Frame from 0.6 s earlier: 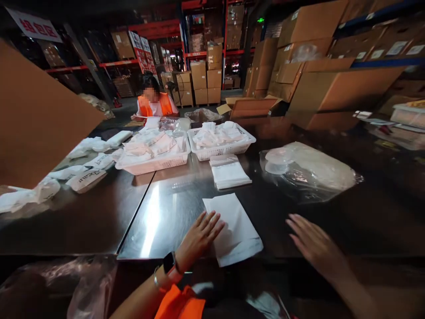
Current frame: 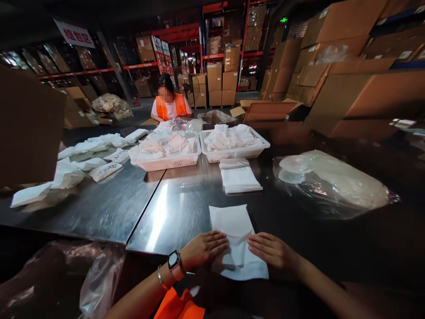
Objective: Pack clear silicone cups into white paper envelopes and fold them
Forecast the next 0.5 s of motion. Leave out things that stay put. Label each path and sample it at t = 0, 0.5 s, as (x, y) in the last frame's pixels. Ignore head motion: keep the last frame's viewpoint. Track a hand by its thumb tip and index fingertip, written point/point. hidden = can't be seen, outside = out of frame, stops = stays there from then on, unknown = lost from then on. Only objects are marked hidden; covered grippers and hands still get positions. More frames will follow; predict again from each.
white paper envelope: (237, 241) (235, 231)
left hand: (221, 255)/(231, 248) (215, 227)/(216, 241)
right hand: (260, 255)/(248, 250) (258, 230)/(263, 246)

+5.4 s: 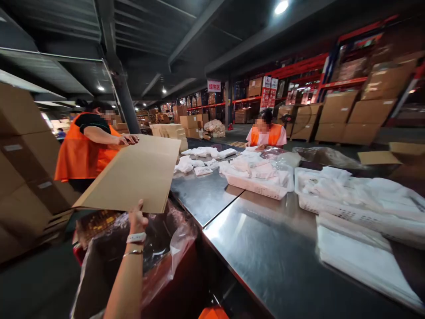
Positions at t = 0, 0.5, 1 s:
flattened brown cardboard box: (133, 173) (349, 244) hidden

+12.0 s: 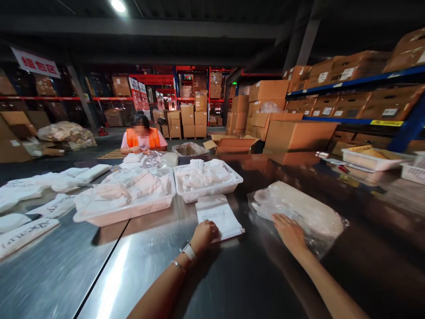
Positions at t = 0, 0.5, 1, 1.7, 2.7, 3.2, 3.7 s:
white paper envelope: (220, 222) (222, 222) (220, 221) (220, 253) (238, 262) (239, 274) (237, 283)
left hand: (217, 234)/(217, 236) (212, 229)/(215, 232) (212, 228)/(214, 229) (222, 279)/(224, 281) (236, 317)/(247, 305) (228, 313)/(219, 290) (219, 316)/(206, 298)
right hand: (278, 223)/(271, 217) (268, 207)/(264, 208) unknown

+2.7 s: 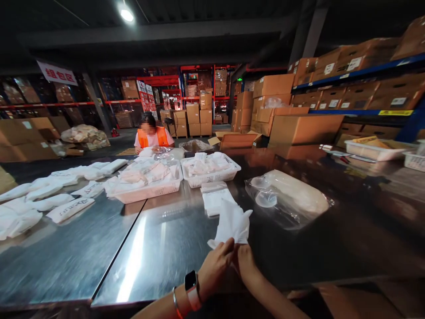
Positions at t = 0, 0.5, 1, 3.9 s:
white paper envelope: (232, 225) (234, 234) (232, 239) (232, 257)
left hand: (229, 258)/(238, 252) (224, 258)/(218, 245) (217, 257)/(208, 249) (217, 271)/(224, 272)

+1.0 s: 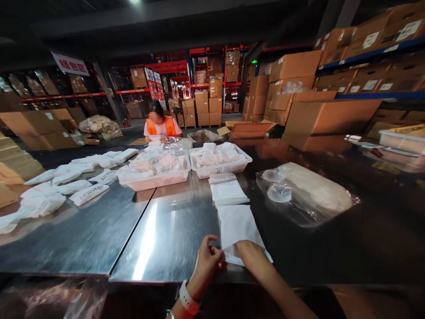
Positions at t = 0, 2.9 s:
white paper envelope: (240, 232) (241, 251)
left hand: (224, 248)/(215, 240) (224, 263)/(232, 264)

